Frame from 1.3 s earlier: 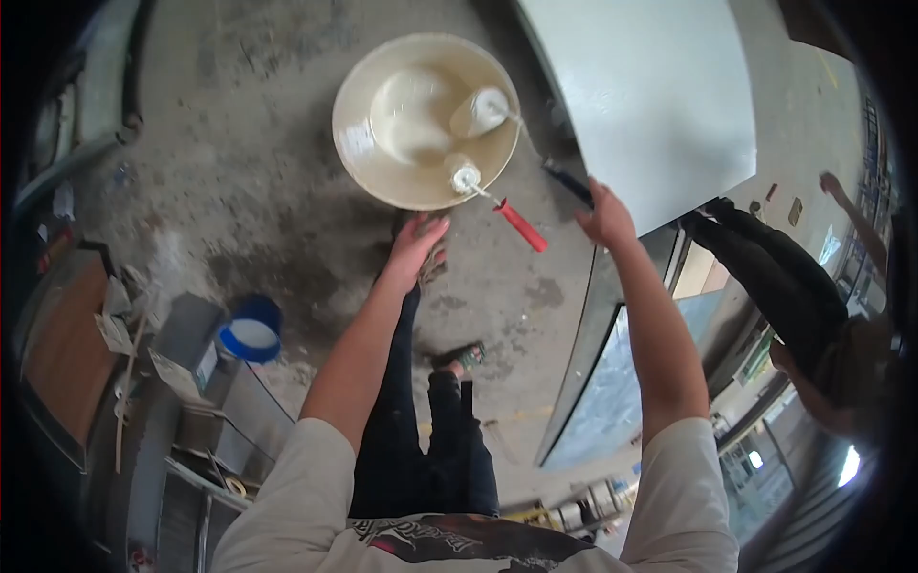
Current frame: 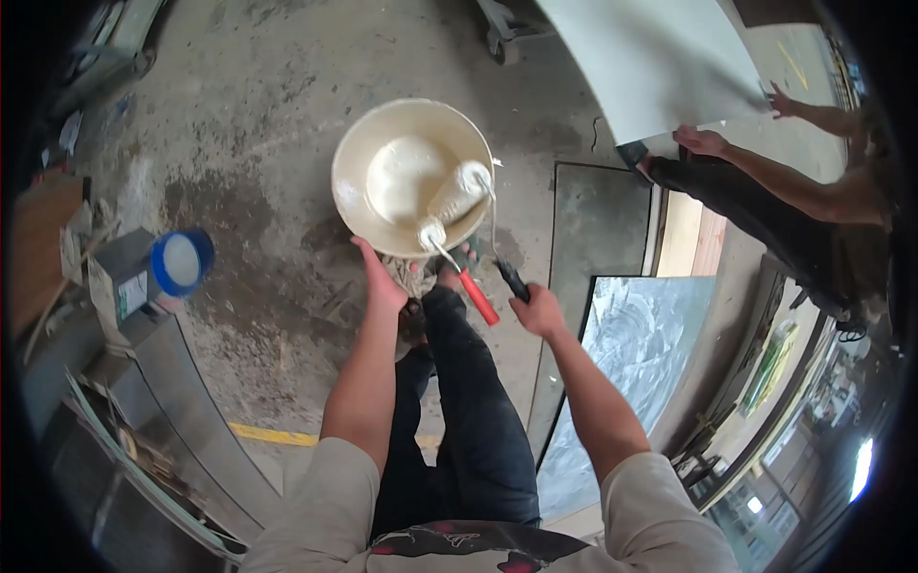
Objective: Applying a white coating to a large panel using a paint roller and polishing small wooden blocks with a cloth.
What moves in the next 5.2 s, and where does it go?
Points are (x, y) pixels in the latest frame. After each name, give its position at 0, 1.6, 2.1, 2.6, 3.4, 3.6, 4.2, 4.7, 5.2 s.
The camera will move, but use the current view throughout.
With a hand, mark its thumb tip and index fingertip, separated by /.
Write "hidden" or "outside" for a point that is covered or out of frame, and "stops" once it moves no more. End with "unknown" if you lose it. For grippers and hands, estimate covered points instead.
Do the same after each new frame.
white bucket with blue label: (413, 178) (446, 336) stops
large paint roller with black handle: (480, 212) (418, 340) (426, 327) (423, 353) (456, 371) (450, 396) (485, 416) (495, 415) (557, 440)
dirty brown cloth: (406, 275) (430, 517) (434, 493) (434, 508) (409, 514) (392, 519) (385, 525) (371, 529) (371, 530)
left hand: (346, 243)/(385, 233) (405, 514)/(422, 506) (416, 502)/(434, 491) (411, 510)/(428, 501) (395, 514)/(410, 511) (378, 516)/(387, 513) (371, 511)/(366, 509) (374, 518)/(359, 517) (385, 530)/(371, 531)
right hand: (508, 301)/(521, 301) (424, 357)/(426, 362) (434, 341)/(441, 346) (446, 375)/(452, 380) (501, 412)/(508, 413) (494, 433)/(496, 435) (491, 470)/(492, 470) (492, 463)/(492, 463) (539, 492)/(537, 483)

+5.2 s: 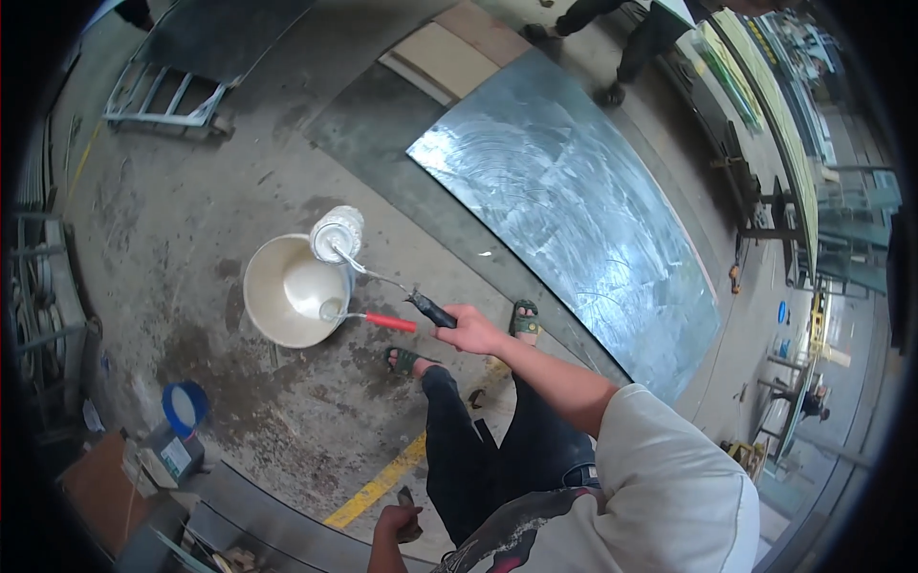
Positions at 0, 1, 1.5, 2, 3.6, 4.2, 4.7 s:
large paint roller with black handle: (366, 261) (635, 226) (627, 232) (622, 222) (654, 295) (680, 378) (669, 405)
dirty brown cloth: (407, 516) (464, 430) (458, 439) (559, 332) (583, 370) (612, 382) (664, 360)
left hand: (420, 509)/(412, 519) (474, 424)/(449, 422) (463, 432)/(451, 433) (558, 339)/(555, 345) (587, 378)/(581, 378) (618, 389)/(604, 382) (668, 363)/(658, 360)
right hand: (437, 333)/(439, 328) (651, 284)/(652, 289) (644, 287)/(646, 292) (647, 262)/(652, 265) (665, 326)/(664, 315) (676, 402)/(676, 400) (659, 419)/(654, 422)

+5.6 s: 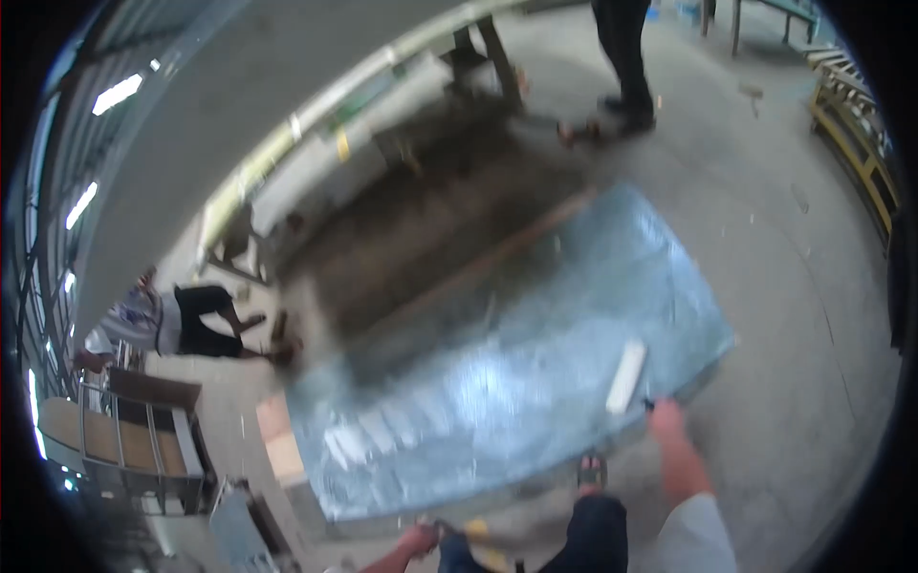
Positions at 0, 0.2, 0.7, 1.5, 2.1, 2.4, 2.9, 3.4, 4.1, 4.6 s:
large paint roller with black handle: (628, 382) (593, 380) (452, 403) (308, 506) (418, 451) (449, 436) (322, 490) (312, 514) (432, 462) (324, 503)
dirty brown cloth: (429, 526) (486, 519) (456, 531) (388, 513) (453, 515) (447, 503) (381, 511) (380, 510) (463, 521) (408, 515)
left hand: (441, 529)/(436, 520) (478, 517)/(481, 517) (456, 534)/(461, 531) (384, 516)/(392, 512) (451, 518)/(460, 515) (443, 507)/(452, 504) (374, 511)/(383, 506) (378, 515)/(384, 511) (459, 526)/(469, 523) (402, 517)/(411, 515)
right hand: (649, 410)/(658, 405) (636, 400)/(634, 389) (478, 410)/(475, 399) (308, 495)/(311, 492) (445, 463)/(440, 451) (471, 446)/(466, 436) (336, 485)/(332, 479) (319, 510)/(317, 502) (459, 479)/(447, 466) (347, 507)/(338, 499)

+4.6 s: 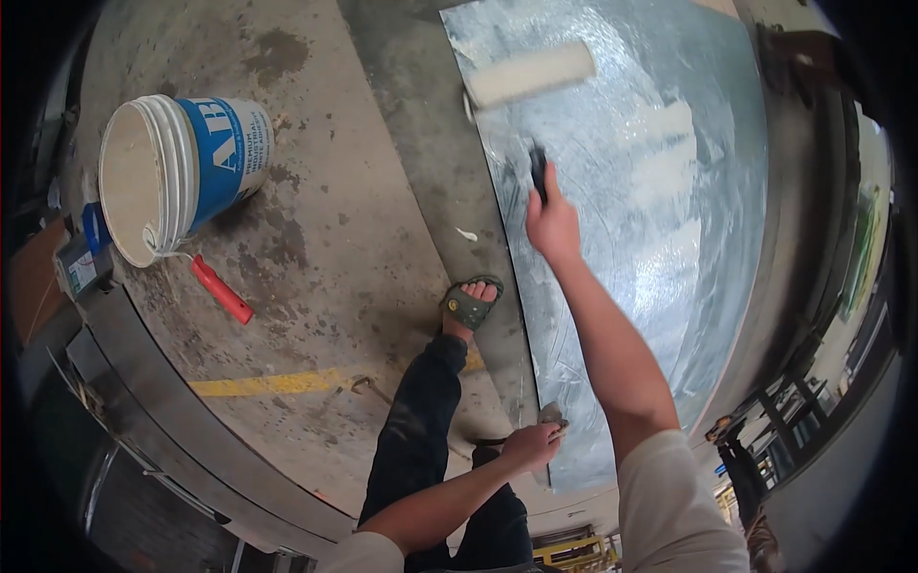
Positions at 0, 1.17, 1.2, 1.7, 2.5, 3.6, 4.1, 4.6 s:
large paint roller with black handle: (528, 93) (578, 434) (578, 438) (589, 431) (569, 486) (584, 461) (573, 485) (587, 500)
dirty brown cloth: (552, 421) (498, 468) (504, 479) (495, 508) (511, 515) (497, 515) (522, 507) (524, 515)
left hand: (561, 440)/(556, 436) (499, 482)/(496, 473) (505, 489)/(503, 481) (493, 517)/(490, 513) (511, 519)/(508, 515) (497, 521)/(492, 516) (521, 512)/(517, 509) (524, 520)/(520, 516)
right hand: (532, 194)/(552, 161) (562, 480)/(576, 467) (563, 485)/(576, 473) (572, 466)/(578, 456) (556, 513)/(561, 508) (561, 474)/(566, 466) (562, 509)/(567, 503) (576, 522)/(580, 518)

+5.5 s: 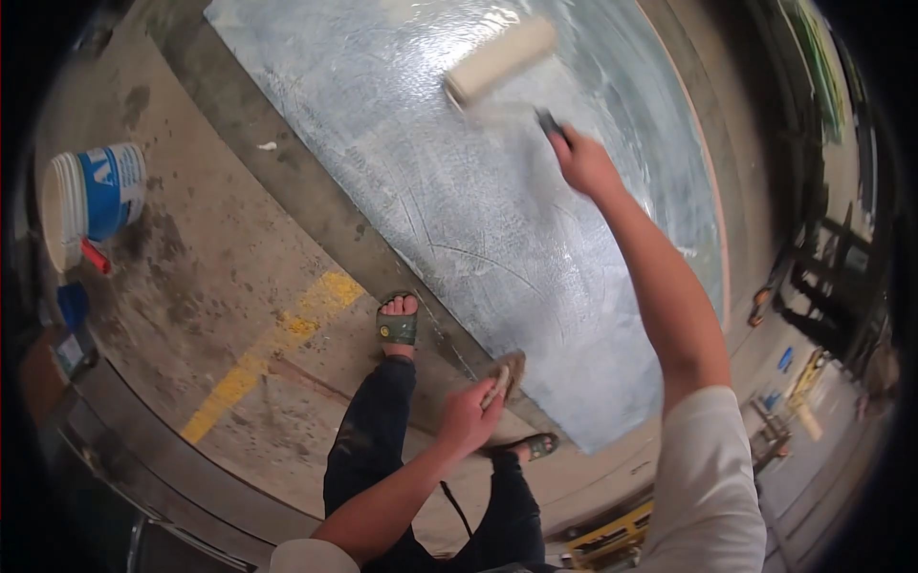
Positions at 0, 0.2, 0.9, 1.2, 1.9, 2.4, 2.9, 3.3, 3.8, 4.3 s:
large paint roller with black handle: (503, 77) (566, 154) (655, 315) (659, 406) (643, 406) (622, 294) (552, 115) outside outside (504, 142)
dirty brown cloth: (505, 378) (454, 339) (512, 423) (511, 440) (499, 448) (460, 434) (369, 328) (244, 136) (236, 111) (309, 190)
left hand: (504, 394)/(500, 384) (470, 367)/(464, 360) (513, 427)/(508, 422) (511, 444)/(505, 442) (497, 454)/(491, 451) (456, 448)/(448, 441) (354, 340)/(358, 328) (245, 140)/(251, 145) (230, 116)/(239, 126) (306, 190)/(314, 193)
right hand: (552, 133)/(560, 125) (441, 27)/(452, 33) (668, 369)/(673, 357) (665, 443)/(670, 435) (648, 447)/(653, 437) (635, 357)/(641, 343) (584, 196)/(590, 190) outside outside (538, 227)/(553, 205)

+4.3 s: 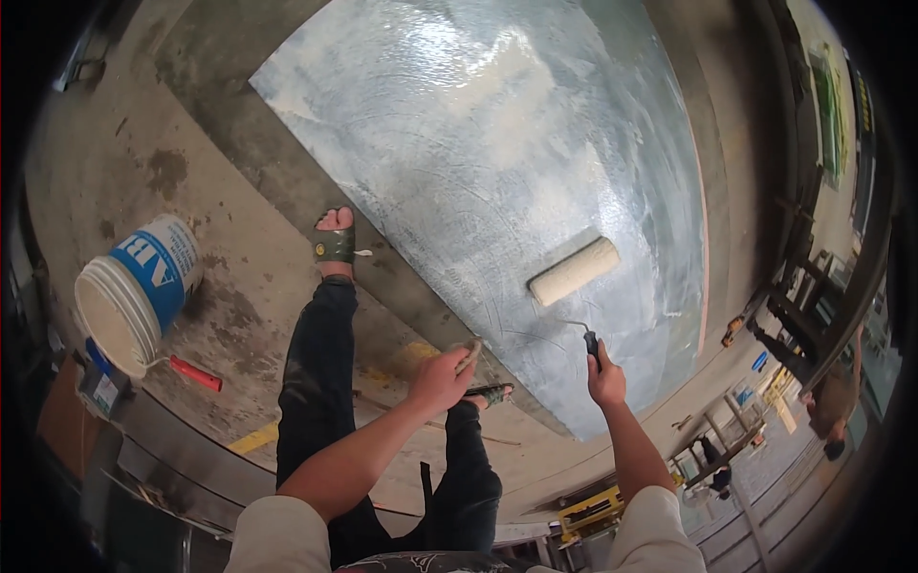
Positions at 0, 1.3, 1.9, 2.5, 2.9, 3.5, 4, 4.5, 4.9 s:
large paint roller with black handle: (574, 284) (560, 254) (506, 27) (539, 154) (589, 276) outside (480, 226) (284, 81) (468, 204)
dirty brown cloth: (468, 357) (433, 328) (411, 293) (437, 328) (449, 339) (395, 281) (418, 338) (369, 329) (367, 349)
left hand: (471, 363)/(468, 354) (436, 336)/(433, 333) (419, 309)/(416, 307) (431, 339)/(429, 338) (454, 348)/(450, 345) (402, 301)/(405, 301) (424, 343)/(422, 337) (372, 336)/(367, 330) (363, 352)/(360, 351)
right hand: (590, 356)/(599, 338) (586, 331)/(592, 312) (537, 86)/(539, 88) (570, 238)/(579, 220) (611, 346)/(617, 326) (387, 42)/(400, 29) (507, 324)/(516, 297) (320, 165)/(322, 145) (499, 290)/(500, 267)

